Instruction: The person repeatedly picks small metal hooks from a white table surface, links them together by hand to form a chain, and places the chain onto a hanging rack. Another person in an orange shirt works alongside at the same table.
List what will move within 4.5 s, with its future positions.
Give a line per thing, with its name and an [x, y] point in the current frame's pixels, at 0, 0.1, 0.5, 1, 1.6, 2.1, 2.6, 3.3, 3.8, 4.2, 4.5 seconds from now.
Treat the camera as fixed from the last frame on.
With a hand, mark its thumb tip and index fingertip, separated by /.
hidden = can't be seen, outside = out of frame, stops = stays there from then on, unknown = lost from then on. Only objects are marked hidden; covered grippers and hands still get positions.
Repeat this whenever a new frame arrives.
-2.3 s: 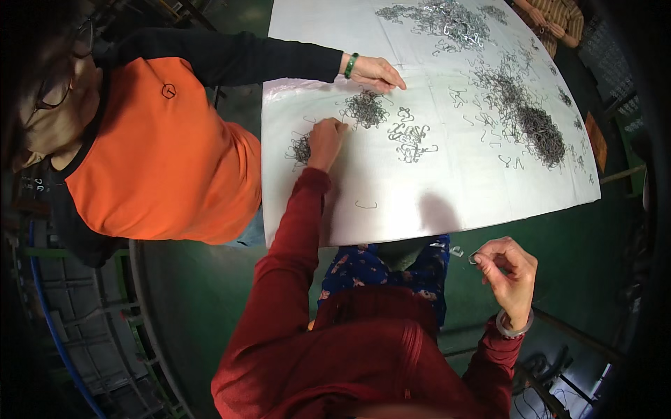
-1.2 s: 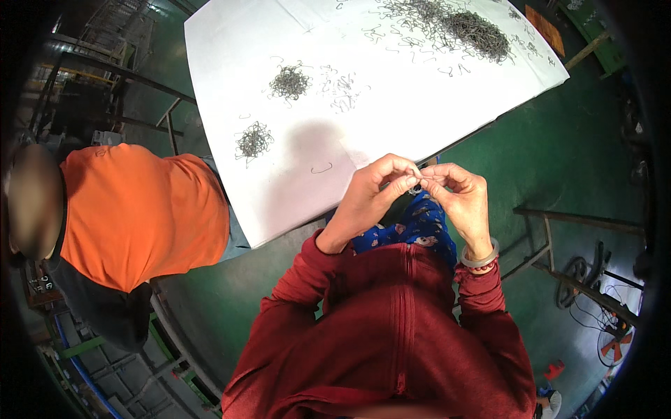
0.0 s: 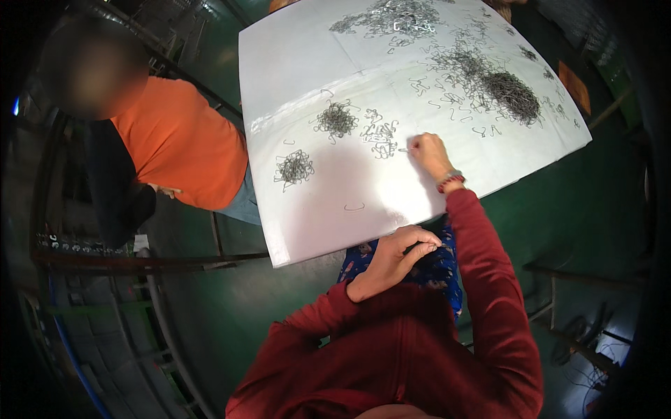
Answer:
chain of linked metal hooks: [438, 247] [440, 244] [441, 231] [446, 224] [430, 231] [438, 246] [433, 253] [437, 241] [442, 229] [441, 229] [428, 234]
flat silver hook: [404, 150] [413, 160] [458, 223] [449, 221] [454, 230] [454, 241] [450, 244] [443, 234] hidden hidden hidden
thin dark wire hook: hidden hidden hidden hidden hidden hidden [332, 133] [440, 225] [441, 224] hidden hidden
left hand: [428, 247]/[435, 243] [432, 245]/[436, 242] [437, 228]/[440, 222] [440, 228]/[440, 224] [337, 136]/[324, 138] [336, 127]/[334, 130] [332, 135]/[328, 128] [434, 228]/[436, 226] [439, 226]/[438, 225] [434, 225]/[433, 222] [430, 235]/[430, 232]
right hand: [418, 149]/[414, 149] [423, 162]/[422, 160] [452, 232]/[450, 227] [456, 227]/[456, 225] [458, 234]/[461, 233] [455, 246]/[458, 247] [450, 251]/[452, 250] [441, 245]/[442, 243] [445, 235]/[447, 235] [447, 233]/[452, 220] [409, 150]/[396, 145]

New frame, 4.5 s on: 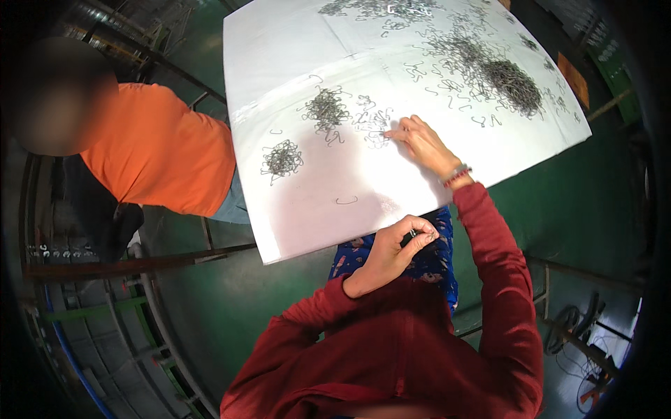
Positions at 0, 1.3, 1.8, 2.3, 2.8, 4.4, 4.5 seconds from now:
chain of linked metal hooks: [428, 235] [442, 237] [455, 224] [430, 232] [432, 245] [442, 232] [443, 233]
flat silver hook: [382, 137] [429, 146] [458, 221] [451, 227] [449, 231] hidden hidden
left hand: [429, 236]/[429, 233] [438, 238]/[438, 233] [452, 227]/[452, 222] [343, 141]/[343, 139] [351, 145]/[350, 144] [438, 231]/[440, 229] [439, 232]/[441, 229]
right hand: [405, 141]/[391, 134] [438, 144]/[432, 142] [462, 223]/[475, 207] [456, 234]/[473, 224] [454, 239]/[469, 230] [435, 154]/[438, 155] [433, 155]/[436, 155]

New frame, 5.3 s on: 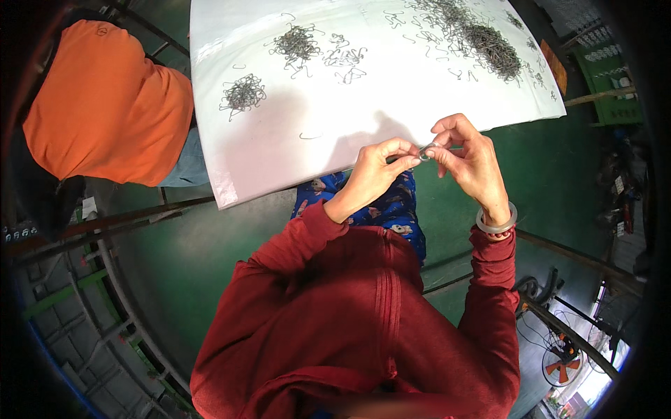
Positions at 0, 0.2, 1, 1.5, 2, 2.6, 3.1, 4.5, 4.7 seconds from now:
chain of linked metal hooks: [418, 157] [419, 155] [407, 168] [428, 162] [420, 158] [415, 173] [406, 170] [406, 158] [409, 166]
flat silver hook: hidden hidden hidden hidden hidden [360, 73] [410, 95] [431, 154] [430, 156]
thin dark wire hook: hidden hidden [294, 69] [430, 153] [421, 151] hidden hidden hidden hidden
left hand: [414, 162]/[415, 157] [415, 161]/[415, 157] [300, 77]/[297, 78] [423, 159]/[425, 153] [418, 158]/[416, 154] [413, 172]/[413, 168] [412, 171]/[414, 167] [314, 73]/[311, 74] [352, 85]/[354, 81]
right hand: [432, 147]/[433, 134] [432, 146]/[436, 146] [438, 158]/[433, 149] [436, 158]/[434, 151] [426, 162]/[423, 155] [366, 71]/[367, 71] [413, 93]/[408, 91] [443, 151]/[441, 148] [441, 152]/[438, 146]

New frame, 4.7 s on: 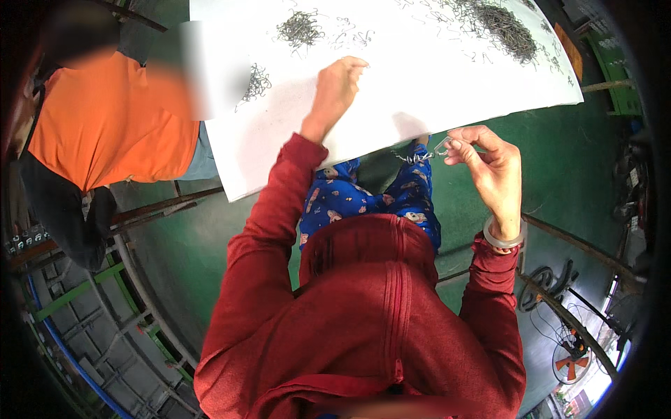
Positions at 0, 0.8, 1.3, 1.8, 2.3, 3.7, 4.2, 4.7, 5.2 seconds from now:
chain of linked metal hooks: [419, 157] [444, 137] [422, 145] [400, 150] [426, 135] [407, 161] [441, 130] [447, 171] [414, 173]
flat silver hook: hidden hidden [363, 66] [387, 60] [433, 134] [439, 142] hidden hidden hidden
thin dark wire hook: [367, 66] [446, 132] hidden hidden hidden hidden hidden hidden hidden
thin dark wire hook: hidden hidden hidden hidden hidden [381, 68] [446, 120] hidden hidden
left hand: [360, 71]/[361, 67] [438, 139]/[435, 131] [421, 147]/[422, 141] [410, 149]/[410, 144] [424, 136]/[424, 130] [383, 84]/[384, 79] [437, 130]/[436, 115] [441, 171]/[445, 164] [422, 176]/[424, 169]
right hand: [453, 142]/[450, 136] [450, 142]/[450, 135] [394, 76]/[388, 66] [395, 60]/[390, 57] [438, 126]/[442, 122] [452, 134]/[445, 126] [450, 132]/[448, 120] [424, 82]/[417, 77] [381, 70]/[379, 66]

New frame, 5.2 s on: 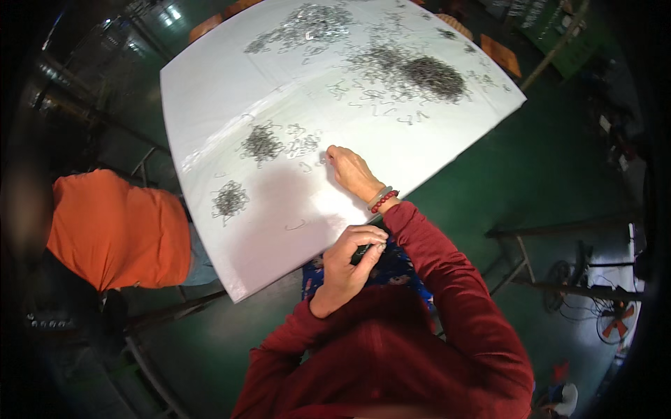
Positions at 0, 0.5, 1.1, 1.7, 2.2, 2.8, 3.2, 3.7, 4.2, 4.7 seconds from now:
chain of linked metal hooks: [372, 246] [373, 230] [378, 221] [365, 238] [367, 260] [373, 251] [415, 212] [531, 264] [574, 338] [572, 390]
flat silver hook: [324, 157] [391, 235] [385, 217] [393, 236] [387, 245] [393, 231] hidden hidden hidden hidden
thin dark wire hook: hidden hidden hidden hidden [260, 160] [386, 217] [420, 200] [568, 226] [623, 310] hidden
left hand: [380, 246]/[378, 241] [379, 225]/[378, 218] [385, 226]/[383, 218] [258, 166]/[257, 167] [262, 167]/[262, 164] [375, 220]/[378, 211] [417, 207]/[416, 198] [555, 231]/[558, 229] [601, 306]/[617, 285] [434, 202]/[438, 197]
right hand: [334, 162]/[331, 159] [390, 228]/[380, 220] [397, 211]/[389, 208] [395, 234]/[392, 229] [397, 239]/[387, 235] [401, 227]/[398, 215] [423, 206]/[423, 193] [551, 245]/[575, 225] [606, 324]/[610, 331] unknown

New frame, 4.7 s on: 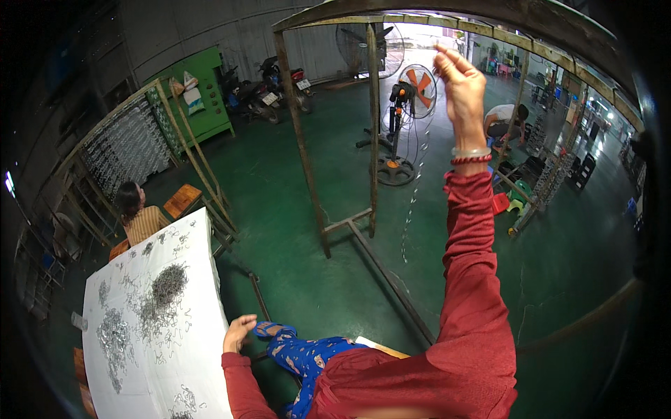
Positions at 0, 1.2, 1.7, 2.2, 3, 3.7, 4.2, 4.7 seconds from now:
left hand: [255, 322]/[255, 317] [246, 334]/[249, 327] [264, 336]/[264, 329] outside outside outside outside outside

